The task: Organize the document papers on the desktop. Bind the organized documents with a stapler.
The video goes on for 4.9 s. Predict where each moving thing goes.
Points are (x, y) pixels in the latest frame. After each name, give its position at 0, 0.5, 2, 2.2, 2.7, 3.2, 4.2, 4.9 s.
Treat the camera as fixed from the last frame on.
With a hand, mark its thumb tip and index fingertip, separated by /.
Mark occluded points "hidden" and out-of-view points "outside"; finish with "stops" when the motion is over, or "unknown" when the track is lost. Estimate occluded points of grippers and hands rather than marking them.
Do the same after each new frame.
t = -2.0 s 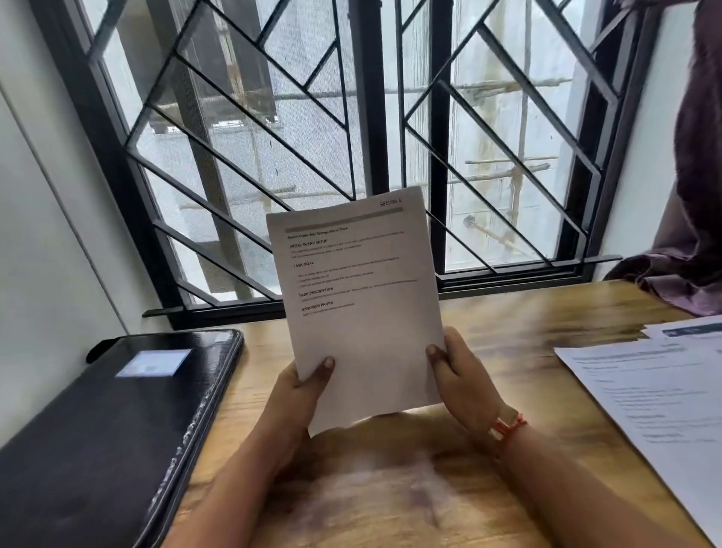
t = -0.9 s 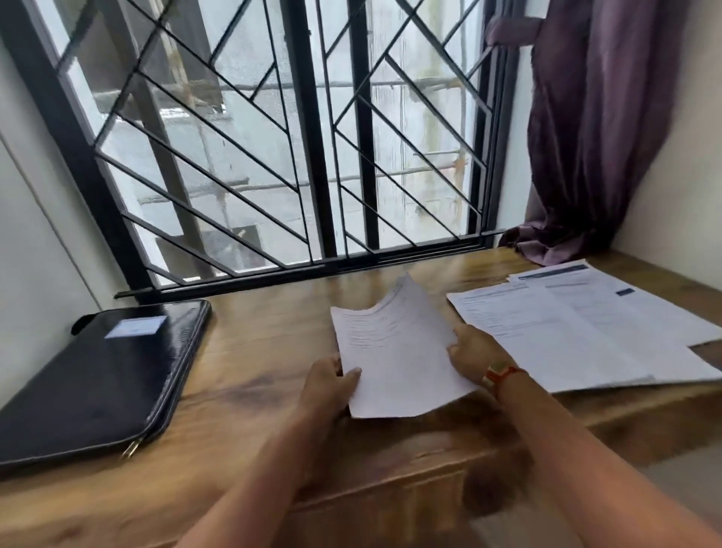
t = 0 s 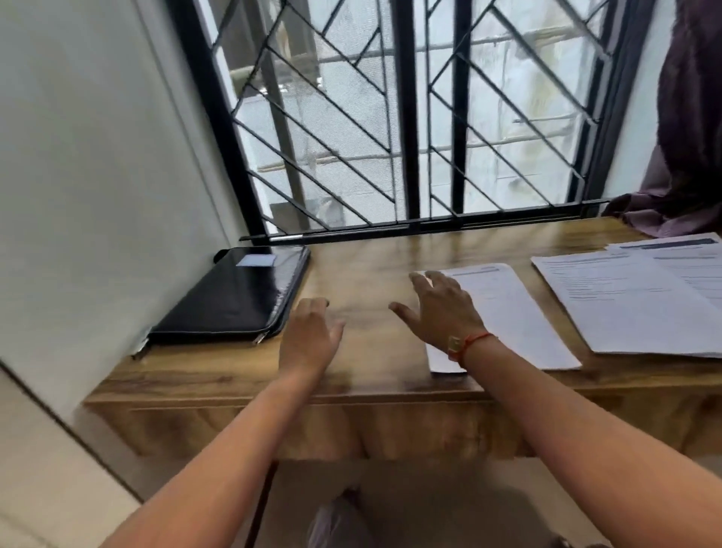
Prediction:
set of printed white papers: (496, 316) (496, 316) (496, 316) (496, 316) (496, 316) (478, 315) (474, 316) (455, 308)
small blue and silver stapler: (141, 346) (141, 346) (353, 303) (414, 297) (502, 278) (508, 290) (505, 291) (507, 284)
left hand: (341, 322)/(325, 306) (153, 356)/(133, 348) (348, 314)/(341, 312) (407, 313)/(399, 315) (441, 311)/(426, 312) (449, 311)/(438, 310) (440, 310)/(444, 302) (423, 306)/(422, 291)
right hand: (391, 304)/(415, 278) (215, 344)/(232, 306) (378, 295)/(388, 318) (417, 286)/(410, 304) (496, 279)/(510, 278) (505, 292)/(520, 293) (502, 293)/(518, 292) (502, 284)/(519, 283)

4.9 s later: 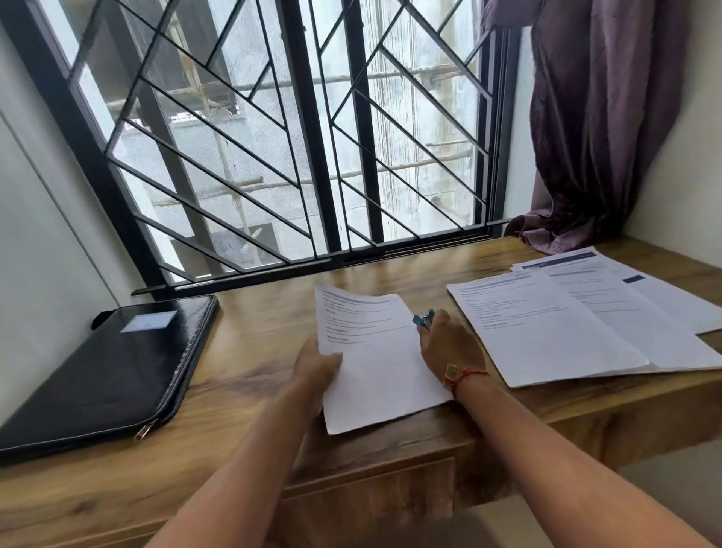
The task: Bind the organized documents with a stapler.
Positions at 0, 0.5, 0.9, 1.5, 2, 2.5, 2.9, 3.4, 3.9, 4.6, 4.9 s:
set of printed white papers: (376, 356) (301, 306) (311, 290) (317, 290) (321, 265) (326, 265) (321, 267) (308, 252) (310, 248) (313, 245) (310, 253)
small blue and silver stapler: (425, 322) (391, 303) (379, 286) (395, 274) (404, 263) (406, 274) (413, 268) (330, 311) (335, 310) (344, 304) (342, 305)
left hand: (341, 360)/(340, 340) (289, 332)/(274, 329) (288, 313)/(281, 306) (270, 304)/(275, 302) (281, 296)/(287, 289) (286, 300)/(289, 294) (287, 303)/(292, 295) (292, 292)/(297, 282) (300, 293)/(304, 281) (301, 293)/(301, 280) (296, 287)/(299, 278)
right hand: (420, 324)/(436, 320) (363, 299)/(382, 320) (366, 292)/(370, 295) (382, 276)/(387, 272) (389, 258)/(395, 256) (391, 273)/(396, 272) (399, 267)/(407, 274) (308, 308)/(316, 319) (315, 313)/(320, 313) (323, 303)/(330, 302) (320, 308)/(327, 304)

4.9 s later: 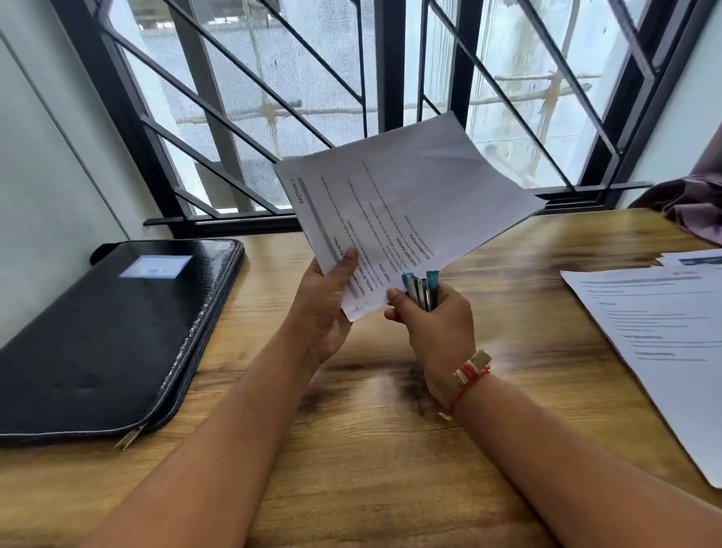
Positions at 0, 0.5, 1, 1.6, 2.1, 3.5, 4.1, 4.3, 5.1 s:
set of printed white papers: (403, 209) (375, 207) (374, 203) (371, 202) (383, 208) (391, 222) (356, 226) (366, 271) (380, 288)
small blue and silver stapler: (423, 292) (392, 328) (388, 334) (379, 326) (383, 318) (378, 334) (467, 263) (464, 269) (498, 272)
left hand: (356, 254)/(360, 240) (335, 248)/(334, 234) (334, 246)/(336, 233) (331, 245)/(331, 231) (341, 248)/(345, 237) (351, 250)/(357, 243) (313, 249)/(316, 237) (322, 275)/(326, 260) (269, 246)/(300, 255)
right hand: (389, 290)/(398, 285) (395, 281)/(364, 320) (359, 307)/(363, 320) (372, 303)/(358, 316) (378, 298)/(363, 311) (361, 315)/(352, 322) (429, 252)/(445, 273) (433, 262)/(444, 268) (465, 262)/(475, 262)

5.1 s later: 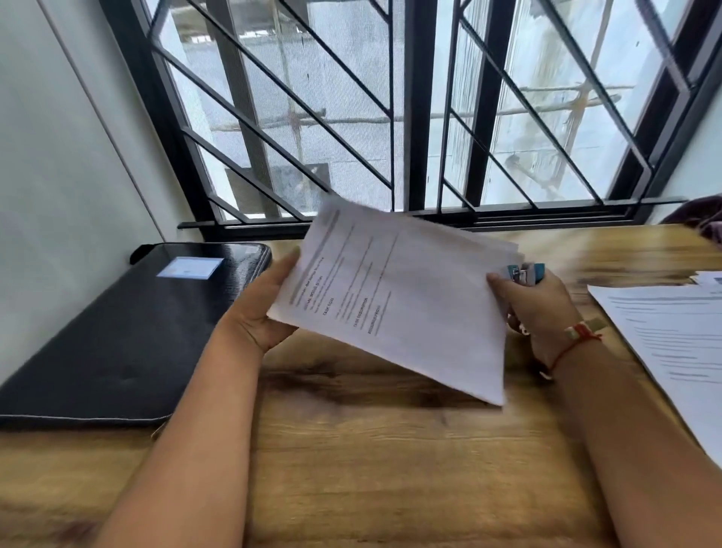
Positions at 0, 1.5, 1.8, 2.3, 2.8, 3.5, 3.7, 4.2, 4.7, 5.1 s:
set of printed white papers: (404, 296) (350, 331) stops
set of printed white papers: (683, 356) (683, 356) (683, 356) (683, 356) (675, 372) (676, 375) (677, 374) (506, 242) (406, 236) (423, 269)
small blue and silver stapler: (523, 285) (445, 307) (524, 292) outside outside outside outside outside (554, 259) (560, 269)
left hand: (299, 251)/(329, 261) (312, 288)/(293, 274) (400, 282)/(396, 262) (669, 357)/(653, 357) (689, 363)/(685, 357) (690, 362)/(690, 351) (719, 366)/(712, 344) (534, 270)/(534, 252) (414, 261)/(389, 237) (336, 242)/(355, 251)
right hand: (490, 273)/(500, 273) (427, 306)/(436, 305) (510, 286)/(530, 279) outside outside outside outside (705, 296)/outside (525, 257)/(526, 256) (527, 268)/(533, 262)

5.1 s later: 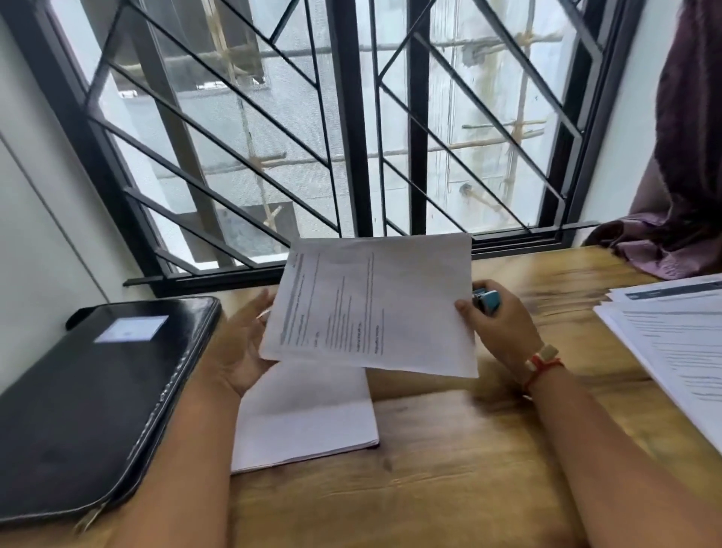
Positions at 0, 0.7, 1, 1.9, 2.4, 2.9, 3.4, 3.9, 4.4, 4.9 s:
set of printed white papers: (378, 305) (385, 287) (383, 287) (373, 256) (384, 246) (383, 248) (382, 246) (385, 251) (401, 254) (394, 250)
small blue and silver stapler: (486, 302) (500, 290) (494, 295) (431, 329) (421, 361) (402, 367) (408, 361) (406, 356) (409, 355) (384, 379)
left hand: (275, 294)/(296, 301) (309, 302)/(311, 291) (314, 315)/(320, 302) (328, 304)/(328, 287) (347, 305)/(342, 288) (345, 303)/(344, 288) (343, 303)/(340, 285) (343, 304)/(339, 287) (350, 305)/(351, 291) (349, 305)/(345, 296)
right hand: (458, 303)/(463, 296) (475, 281)/(482, 274) (471, 286)/(476, 277) (396, 322)/(408, 339) (388, 327)/(389, 340) (384, 333)/(373, 352) (395, 325)/(386, 345) (399, 319)/(385, 334) (399, 321)/(388, 338) (374, 351)/(361, 363)

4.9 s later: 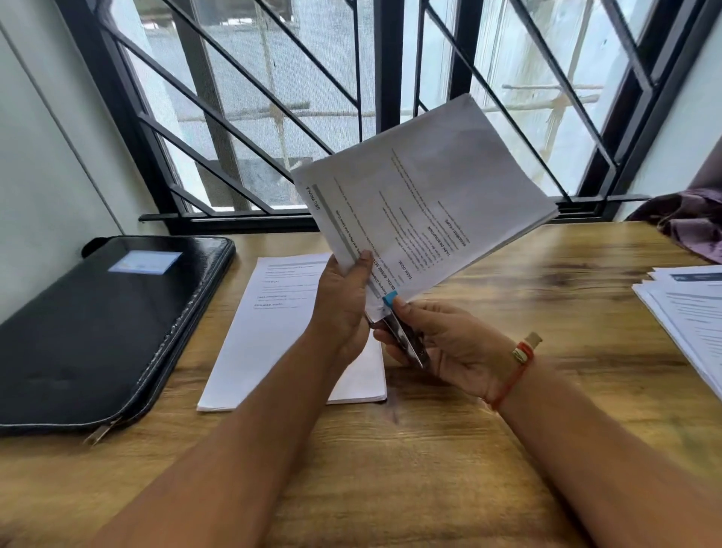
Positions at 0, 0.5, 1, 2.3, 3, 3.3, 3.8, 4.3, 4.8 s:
set of printed white papers: (420, 206) (422, 215) (432, 198) (406, 204) (401, 225) (378, 247) (319, 302) (309, 344) (300, 344)
small blue and silver stapler: (404, 331) (408, 333) (410, 331) (508, 314) stops
left hand: (369, 255)/(366, 244) (376, 257)/(373, 246) (380, 254)/(380, 240) (344, 242)/(349, 226) (244, 209)/(306, 221) (304, 245)/(304, 227) (244, 278)/(255, 261) (240, 303)/(240, 290) (238, 304)/(236, 305)
right hand: (394, 303)/(377, 315) (393, 304)/(380, 323) (392, 304)/(381, 320) (578, 221)/(519, 238) (455, 283)/(450, 253) (405, 316)/(402, 272) (411, 292)/(392, 293) (374, 361)/(384, 350) (369, 344)/(385, 357)

